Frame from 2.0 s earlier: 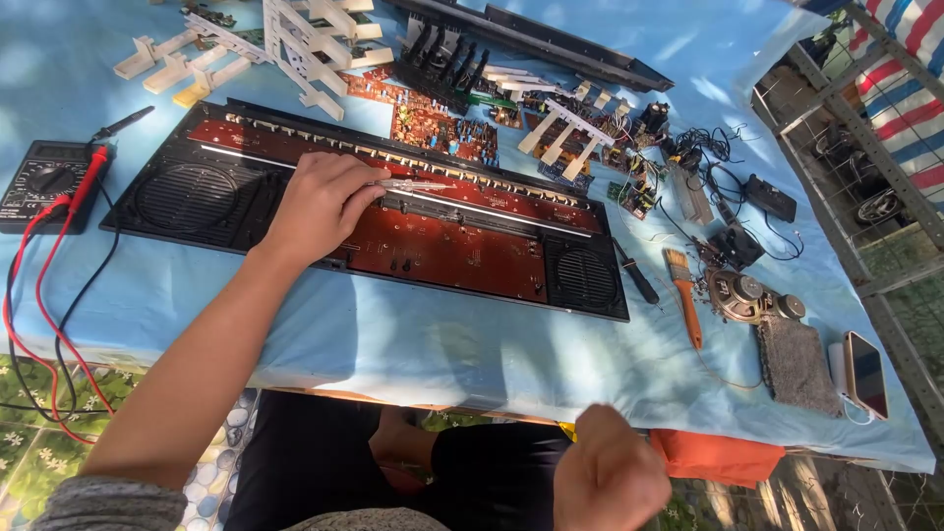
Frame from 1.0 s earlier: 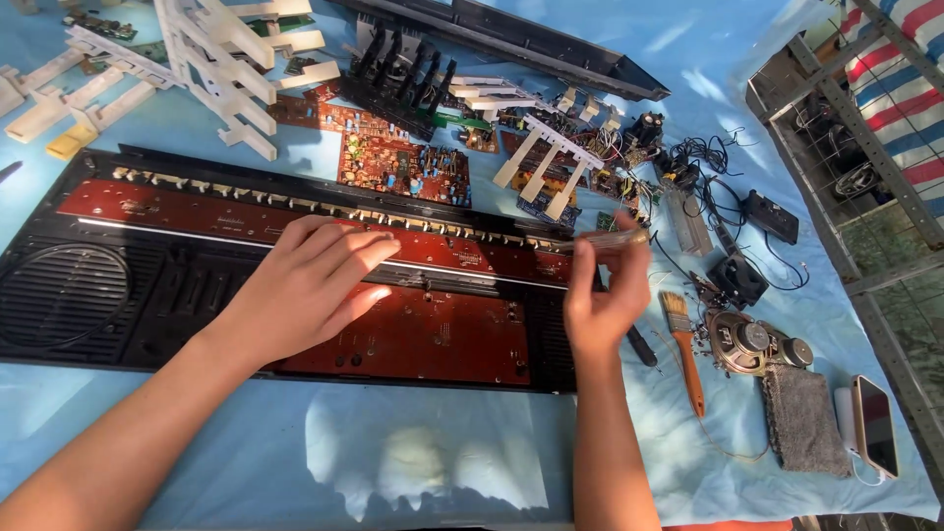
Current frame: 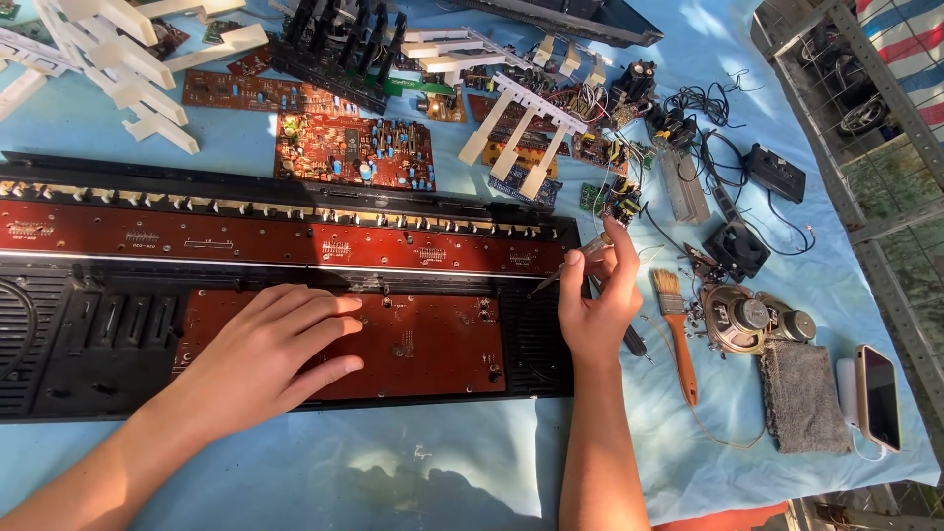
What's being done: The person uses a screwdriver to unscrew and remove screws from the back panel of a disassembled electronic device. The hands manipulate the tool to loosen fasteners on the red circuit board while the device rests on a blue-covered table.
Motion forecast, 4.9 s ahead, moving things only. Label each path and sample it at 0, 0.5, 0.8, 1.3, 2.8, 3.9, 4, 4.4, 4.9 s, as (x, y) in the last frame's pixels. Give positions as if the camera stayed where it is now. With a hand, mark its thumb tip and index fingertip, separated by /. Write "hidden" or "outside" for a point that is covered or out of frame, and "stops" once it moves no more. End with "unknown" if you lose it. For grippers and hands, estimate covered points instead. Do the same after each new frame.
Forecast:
right hand: (581, 252)/(610, 224) (573, 255)/(598, 224) (566, 258)/(590, 227) (583, 255)/(595, 230) (554, 256)/(570, 260) (572, 256)/(573, 251) (573, 257)/(574, 250) (573, 258)/(573, 247) (574, 260)/(567, 254)

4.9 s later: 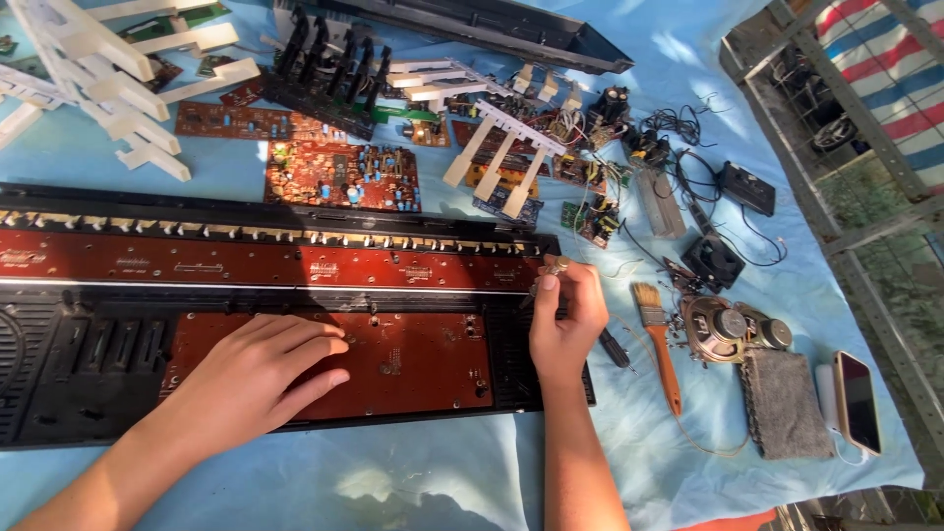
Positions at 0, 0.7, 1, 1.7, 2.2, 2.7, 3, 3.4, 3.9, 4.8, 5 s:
left hand: (339, 381)/(347, 349) (332, 381)/(344, 344) (334, 382)/(343, 346) (336, 379)/(343, 348) (336, 380)/(342, 348) (336, 379)/(341, 349) (337, 380)/(344, 351) (339, 370)/(332, 358) (338, 371)/(328, 360) (337, 370)/(322, 367) (338, 371)/(323, 367)

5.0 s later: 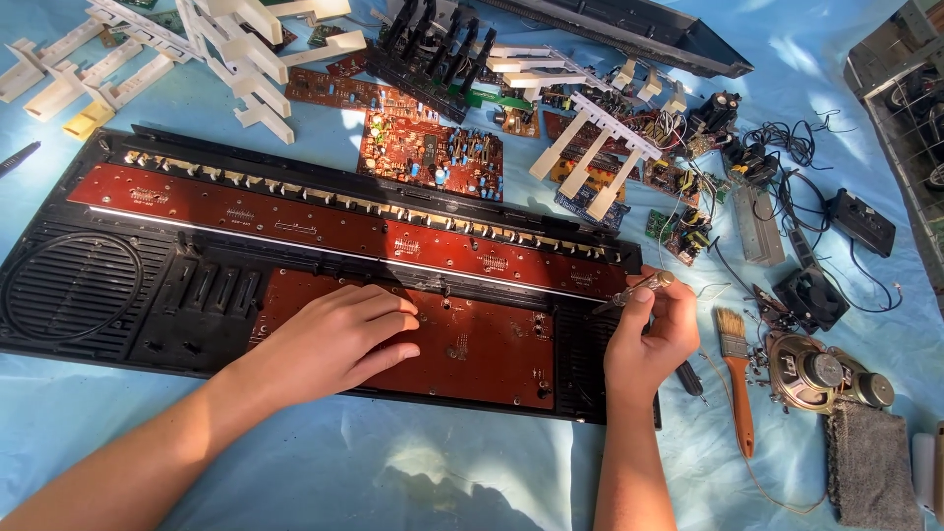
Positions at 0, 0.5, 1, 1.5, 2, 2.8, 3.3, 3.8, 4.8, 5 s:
left hand: (415, 347)/(399, 341) (412, 346)/(397, 342) (411, 343)/(401, 340) (413, 344)/(398, 342) (411, 341)/(396, 342) (413, 341)/(397, 341) (413, 343)/(396, 340) (416, 353)/(411, 311) (401, 444)/(441, 302) (401, 447)/(442, 302)

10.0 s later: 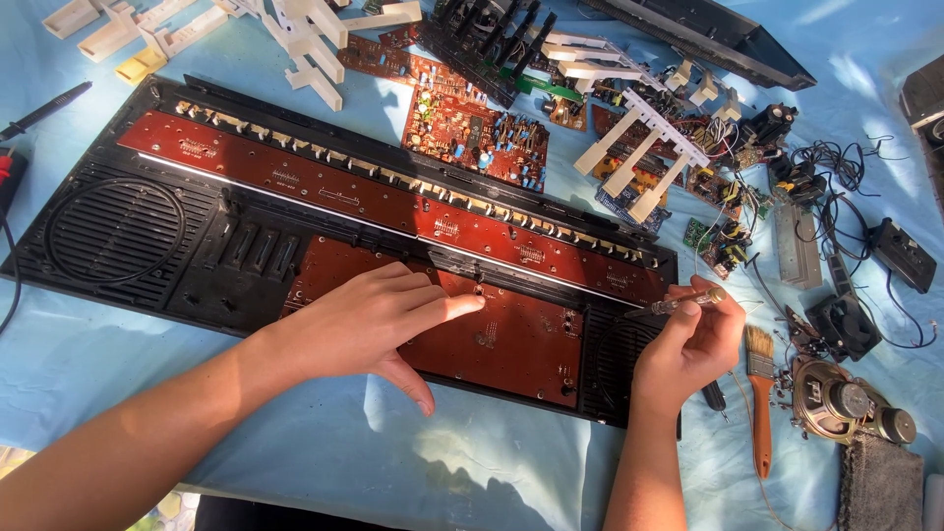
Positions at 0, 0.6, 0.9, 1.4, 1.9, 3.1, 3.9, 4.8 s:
right hand: (697, 302)/(697, 290) (697, 302)/(697, 291) (697, 302)/(696, 291) (698, 302)/(697, 291) (697, 302)/(697, 294) (679, 295)/(696, 297) stops

